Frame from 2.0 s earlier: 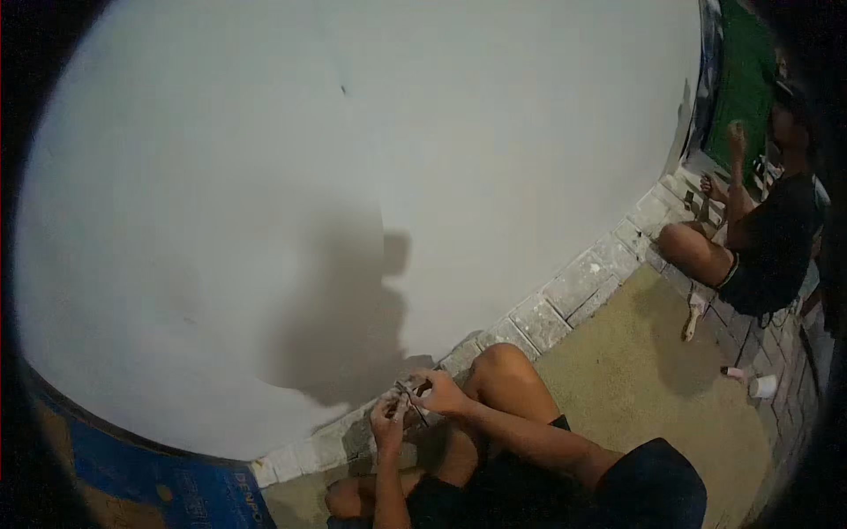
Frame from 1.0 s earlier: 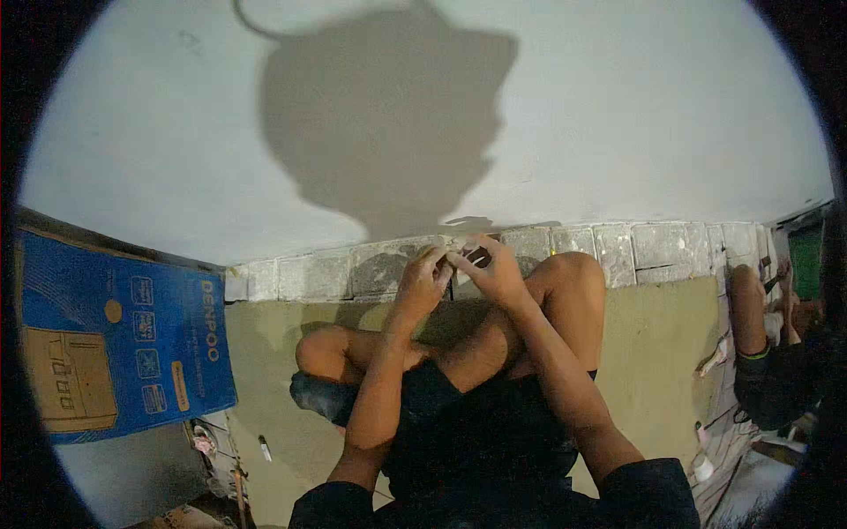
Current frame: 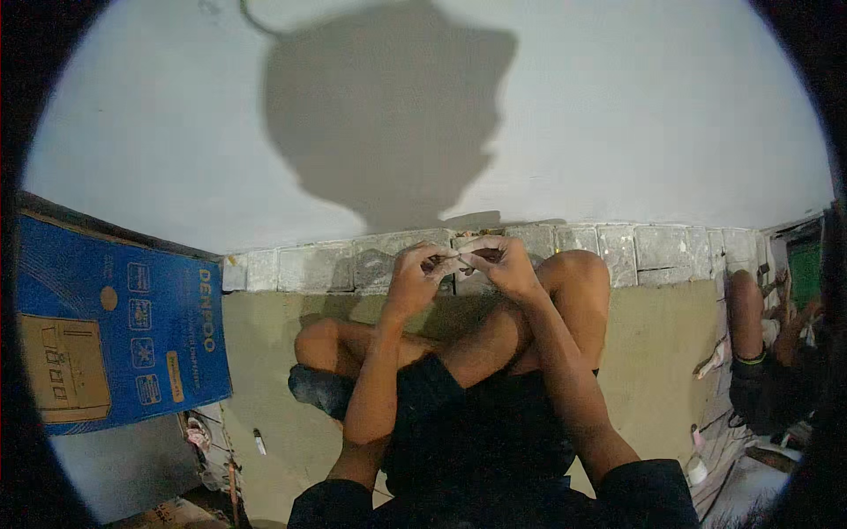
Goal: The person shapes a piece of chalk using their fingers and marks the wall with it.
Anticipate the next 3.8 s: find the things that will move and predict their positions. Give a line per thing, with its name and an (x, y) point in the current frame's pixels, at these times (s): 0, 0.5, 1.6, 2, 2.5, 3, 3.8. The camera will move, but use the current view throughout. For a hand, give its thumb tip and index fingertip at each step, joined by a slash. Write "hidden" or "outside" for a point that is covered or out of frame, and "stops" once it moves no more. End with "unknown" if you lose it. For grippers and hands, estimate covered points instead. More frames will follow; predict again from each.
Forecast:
small piece of white chalk: (455, 257) (454, 260) (448, 277) (452, 275) (452, 276) (458, 266) (456, 269)
left hand: (451, 263)/(450, 254) (452, 271)/(450, 259) (446, 278)/(440, 269) (450, 282)/(445, 271) (450, 285)/(441, 273) (459, 265)/(459, 262) (459, 275)/(458, 280)
right hand: (467, 256)/(463, 253) (463, 263)/(462, 261) (462, 272)/(458, 270) (466, 275)/(461, 268) (462, 273)/(460, 262) (456, 277)/(464, 240) (450, 291)/(463, 256)

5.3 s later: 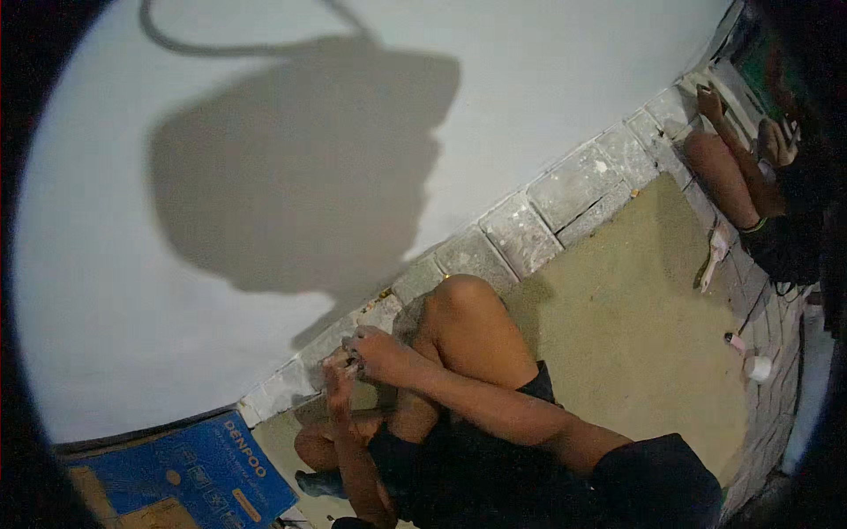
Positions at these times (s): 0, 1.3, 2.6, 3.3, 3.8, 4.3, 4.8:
small piece of white chalk: (348, 358) (361, 338) (353, 355) (353, 358) (353, 351) stops
left hand: (359, 360)/(357, 352) (361, 347)/(354, 342) (347, 364)/(344, 358) (354, 370)/(350, 366) (350, 350)/(355, 345) (346, 351)/(354, 347) (343, 350)/(349, 345)
right hand: (365, 361)/(355, 349) (362, 335)/(364, 327) (362, 355)/(358, 343) (354, 359)/(352, 343) (360, 364)/(351, 333) (357, 370)/(350, 340) (357, 369)/(351, 347)

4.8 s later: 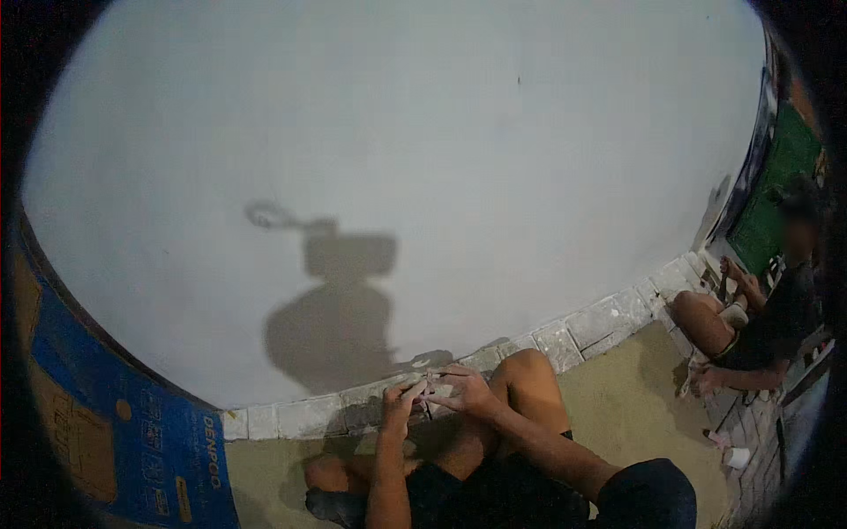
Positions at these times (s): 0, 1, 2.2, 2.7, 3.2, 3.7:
small piece of white chalk: (426, 384) (432, 399) (440, 405) (443, 391) stops
left hand: (421, 383)/(423, 384) (429, 400)/(431, 397) (424, 411)/(423, 400) (441, 392)/(444, 392) (447, 390)/(449, 390) (442, 393)/(439, 389)
right hand: (431, 399)/(434, 379) (433, 416)/(434, 383) (458, 410)/(455, 383) (453, 410)/(452, 377) (452, 402)/(451, 375) (448, 404)/(441, 380)

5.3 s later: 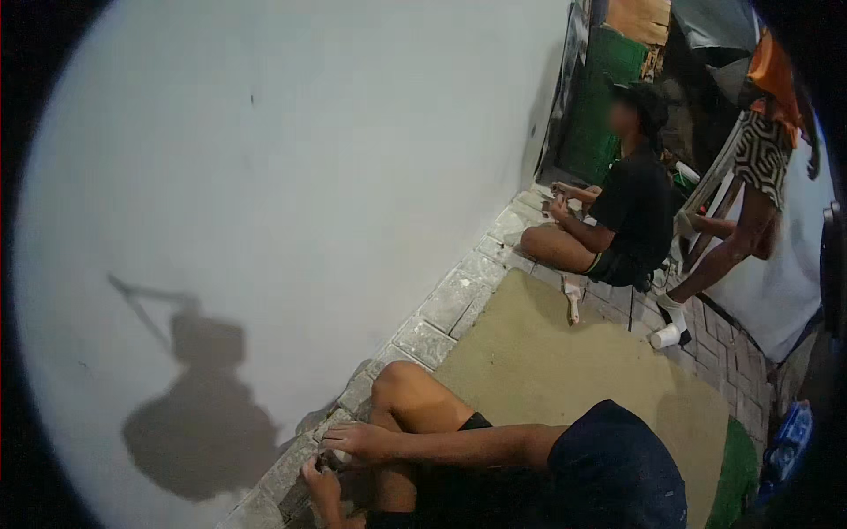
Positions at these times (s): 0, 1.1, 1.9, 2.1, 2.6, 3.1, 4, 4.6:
pink vape with black tip: hidden hidden hidden hidden hidden (604, 341) (604, 341) (599, 320)
small piece of white chalk: (327, 458) (331, 457) (327, 456) (328, 462) (327, 459) (329, 446) (333, 454) (317, 471)
right hand: (348, 459)/(322, 444) (339, 451)/(336, 449) (346, 451)/(334, 450) (341, 448)/(333, 448) (340, 449)/(333, 447) (339, 445)/(337, 446) (339, 449)/(324, 431) (597, 332)/(594, 317)

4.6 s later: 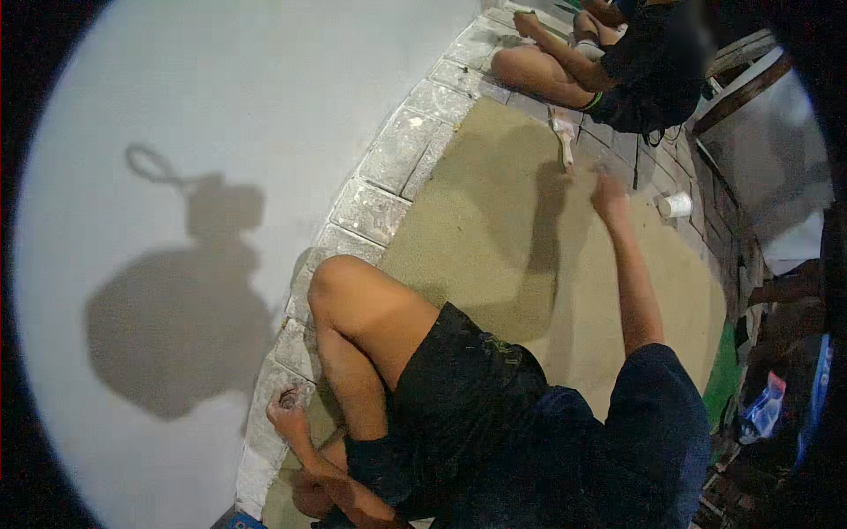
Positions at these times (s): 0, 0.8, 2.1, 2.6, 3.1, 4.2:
pink vape with black tip: (602, 176) (513, 257) hidden hidden hidden hidden
right hand: (597, 188)/(593, 168) (520, 269)/(518, 259) outside outside unknown

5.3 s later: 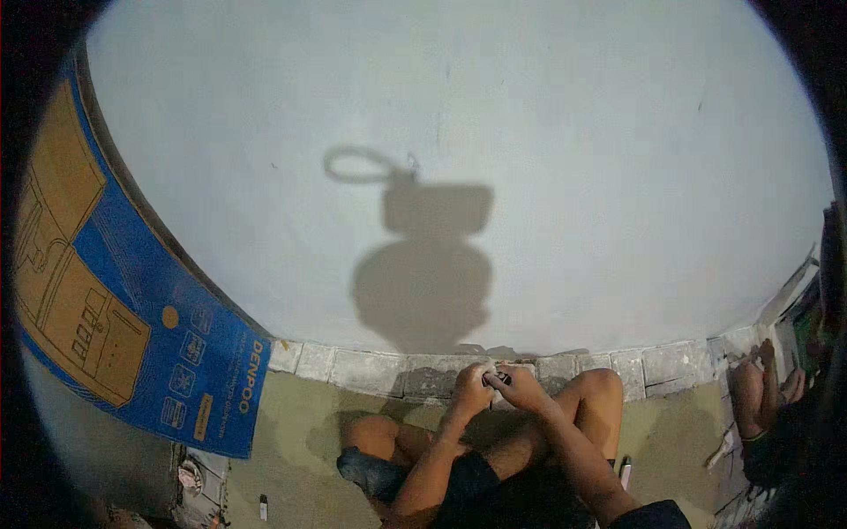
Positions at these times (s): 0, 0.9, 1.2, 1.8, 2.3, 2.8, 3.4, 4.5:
small piece of white chalk: (488, 374) (487, 374) (487, 371) (491, 373) (472, 369) (476, 374) (480, 381) (479, 382)
left hand: (488, 379)/(489, 369) (486, 382)/(486, 374) (483, 380)/(482, 368) (485, 380)/(483, 371) (480, 377)/(471, 367) (468, 380)/(458, 371) (475, 390)/(466, 388) (469, 390)/(462, 383)

